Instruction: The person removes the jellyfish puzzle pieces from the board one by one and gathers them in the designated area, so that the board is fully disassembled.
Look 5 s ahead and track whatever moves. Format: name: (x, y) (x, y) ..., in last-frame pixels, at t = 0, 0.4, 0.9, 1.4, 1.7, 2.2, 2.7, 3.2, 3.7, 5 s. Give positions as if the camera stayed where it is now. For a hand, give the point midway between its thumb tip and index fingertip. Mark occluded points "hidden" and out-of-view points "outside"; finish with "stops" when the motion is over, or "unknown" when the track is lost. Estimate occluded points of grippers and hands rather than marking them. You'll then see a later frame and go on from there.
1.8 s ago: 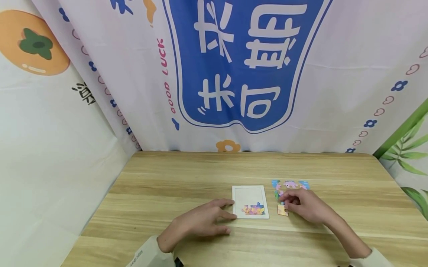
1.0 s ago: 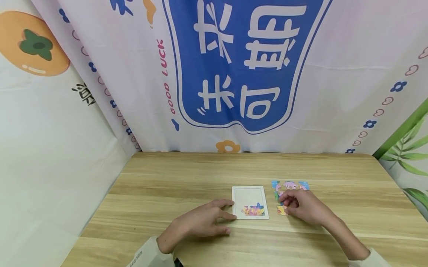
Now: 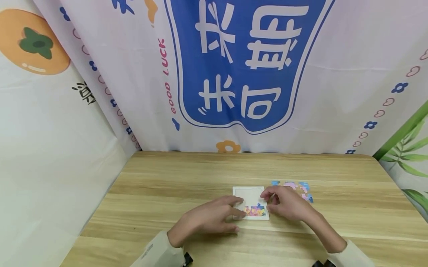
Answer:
pink and orange puzzle piece: (251, 211) (251, 211) (250, 211) (250, 211) (250, 210) (250, 210) (250, 211) (252, 211) (261, 210) (290, 212)
right hand: (258, 204) (249, 205) (245, 209) (245, 210) (246, 211) (245, 209) (246, 206) (247, 206) (256, 206) (284, 207)

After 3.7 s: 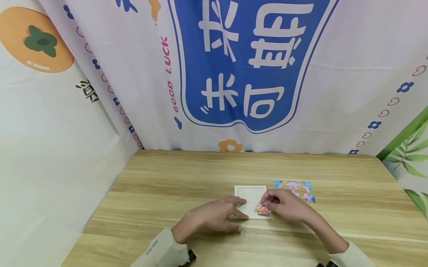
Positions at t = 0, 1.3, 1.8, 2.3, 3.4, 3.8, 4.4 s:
pink and orange puzzle piece: (263, 210) (292, 211) (301, 212) (300, 212) (298, 211) (297, 211) hidden
right hand: (258, 205) (286, 206) (295, 208) (293, 208) (293, 209) (289, 208) (274, 208)

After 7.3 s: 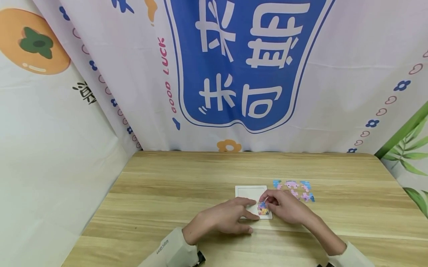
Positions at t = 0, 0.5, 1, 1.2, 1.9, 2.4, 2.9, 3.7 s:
blue, purple and yellow puzzle piece: (263, 209) (265, 209) (275, 211) (280, 211) (300, 211) (312, 213) stops
right hand: (257, 204) (258, 203) (267, 204) (272, 205) (292, 206) (304, 205) stops

